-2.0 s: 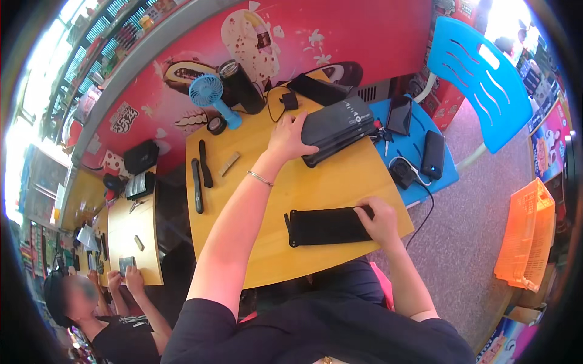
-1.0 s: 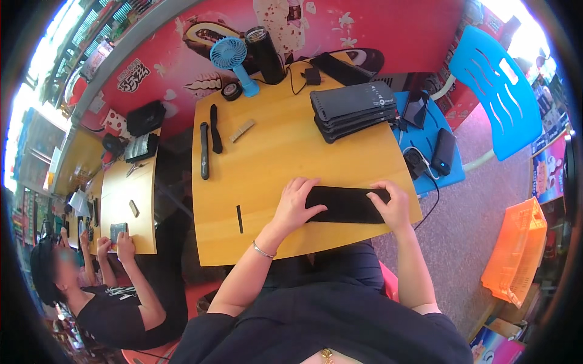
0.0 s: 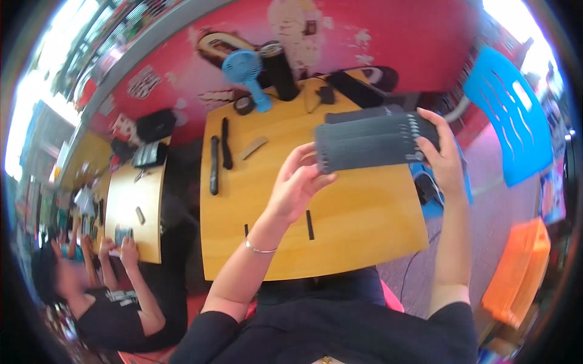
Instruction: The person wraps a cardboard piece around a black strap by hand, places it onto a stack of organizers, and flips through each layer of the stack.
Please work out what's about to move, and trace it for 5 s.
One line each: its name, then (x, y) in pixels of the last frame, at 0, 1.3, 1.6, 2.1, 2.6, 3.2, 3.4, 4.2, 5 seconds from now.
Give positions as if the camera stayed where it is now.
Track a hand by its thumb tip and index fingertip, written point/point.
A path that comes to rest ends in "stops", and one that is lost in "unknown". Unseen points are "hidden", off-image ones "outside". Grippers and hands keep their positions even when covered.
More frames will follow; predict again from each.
bundle of black straps with white print: (375, 142) (376, 116) (378, 112) (378, 109) (363, 200) (358, 207) (357, 206) (353, 216) (352, 239)
left hand: (322, 165)/(327, 142) (345, 122)/(337, 114) (344, 117)/(335, 111) (341, 116)/(333, 109) (326, 212)/(326, 207) (322, 216)/(320, 209) (322, 215)/(319, 209) (310, 215)/(314, 210) (318, 236)/(315, 204)
right hand: (427, 141)/(429, 115) (418, 109)/(421, 98) (422, 103)/(424, 92) (422, 101)/(424, 88) (407, 195)/(409, 181) (398, 204)/(403, 193) (398, 203)/(403, 193) (398, 210)/(402, 199) (383, 237)/(397, 217)

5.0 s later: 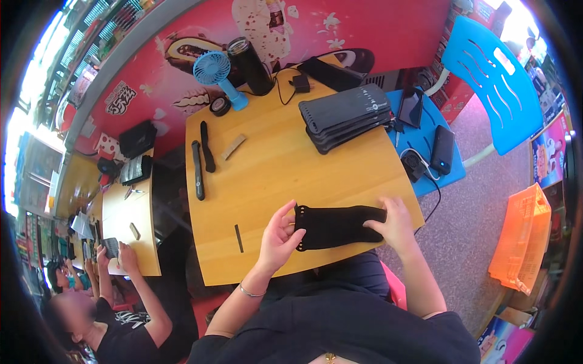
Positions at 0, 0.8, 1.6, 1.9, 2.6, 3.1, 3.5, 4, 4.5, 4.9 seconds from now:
bundle of black straps with white print: (340, 227) (345, 95) (344, 99) (341, 100) (341, 103) (341, 103) (341, 103) (344, 99) stops
left hand: (305, 228)/(295, 197) (313, 105)/(301, 91) (312, 107)/(301, 95) (312, 109)/(300, 97) (311, 112)/(299, 98) (311, 111)/(299, 98) (311, 112)/(299, 99) (313, 120)/(304, 105) outside (337, 269)/(337, 261)
right hand: (373, 219)/(383, 196) (379, 81)/(382, 69) (377, 85)/(382, 74) (376, 88)/(380, 76) (374, 88)/(376, 80) (374, 89)/(377, 82) (377, 89)/(379, 82) (404, 100)/(401, 101) (366, 159)/(366, 156) (359, 147)/(360, 143)

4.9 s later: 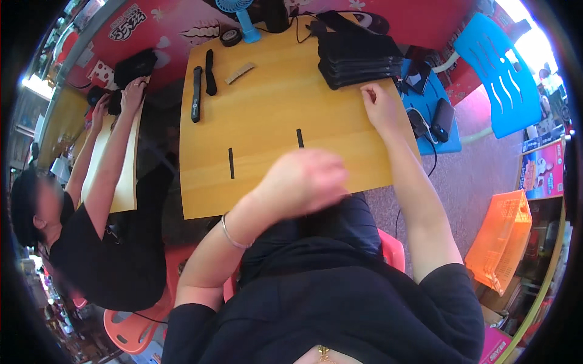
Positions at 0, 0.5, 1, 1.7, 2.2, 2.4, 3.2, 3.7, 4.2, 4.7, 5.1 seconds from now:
bundle of black straps with white print: (358, 47) (358, 47) (358, 47) (358, 47) (367, 38) (364, 38) hidden hidden hidden hidden hidden
stack of black strap bundles: (361, 69) (361, 69) (361, 69) (361, 69) (370, 61) (369, 61) stops
left hand: (345, 191)/(346, 181) (306, 145)/(304, 145) (302, 149)/(301, 148) (361, 68)/(367, 30) (352, 76)/(362, 37) (351, 73)/(358, 36) (350, 64)/(352, 31) stops
right hand: (367, 90)/(368, 88) (373, 87)/(373, 81) (373, 88)/(372, 86) (372, 93)/(373, 92) (373, 94)/(379, 87) (373, 94)/(380, 87) (374, 93)/(377, 80) (375, 93)/(376, 74) stops

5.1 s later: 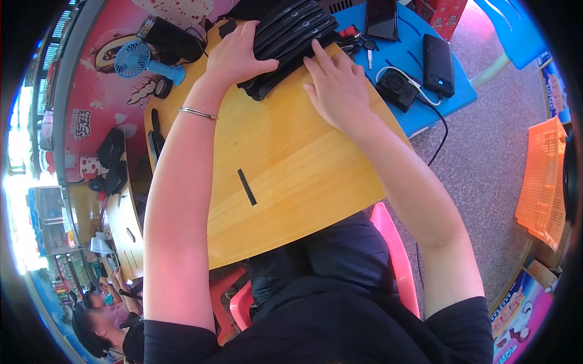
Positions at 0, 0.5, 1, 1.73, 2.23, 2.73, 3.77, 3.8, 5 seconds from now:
right hand: (312, 84)/(312, 58) (311, 83)/(312, 58) (310, 81)/(310, 55) (310, 83)/(309, 43) (313, 81)/(305, 46) (313, 83)/(310, 54) (314, 81)/(309, 53) (313, 82)/(308, 53) (310, 80)/(288, 51)

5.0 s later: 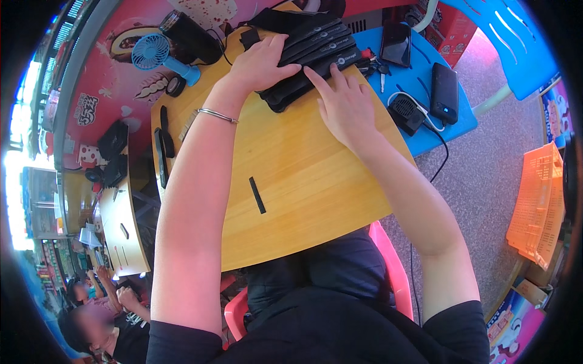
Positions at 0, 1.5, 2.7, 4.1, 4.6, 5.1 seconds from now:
left hand: (299, 64)/(285, 33) (298, 63)/(284, 32) (301, 62)/(284, 35) (302, 88)/(281, 32) (297, 81)/(282, 32) (295, 76)/(284, 30)
right hand: (327, 97)/(310, 66) (326, 98)/(311, 67) (326, 100)/(313, 70) (348, 51)/(364, 32) (339, 60)/(354, 37) (328, 89)/(328, 88)

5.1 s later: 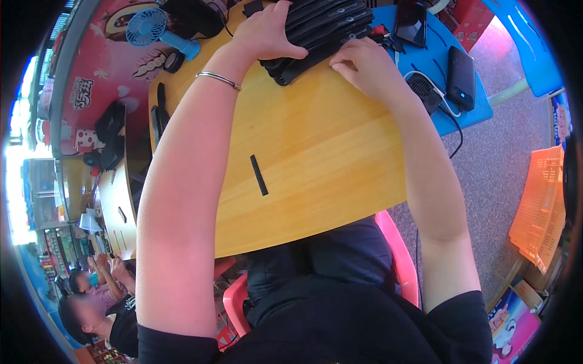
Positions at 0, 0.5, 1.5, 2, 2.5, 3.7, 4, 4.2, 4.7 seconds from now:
right hand: (339, 62)/(338, 62) (329, 69)/(319, 61) (323, 58)/(319, 56) (310, 54)/(320, 55) (308, 53)/(319, 53) (321, 63)/(317, 54) stops

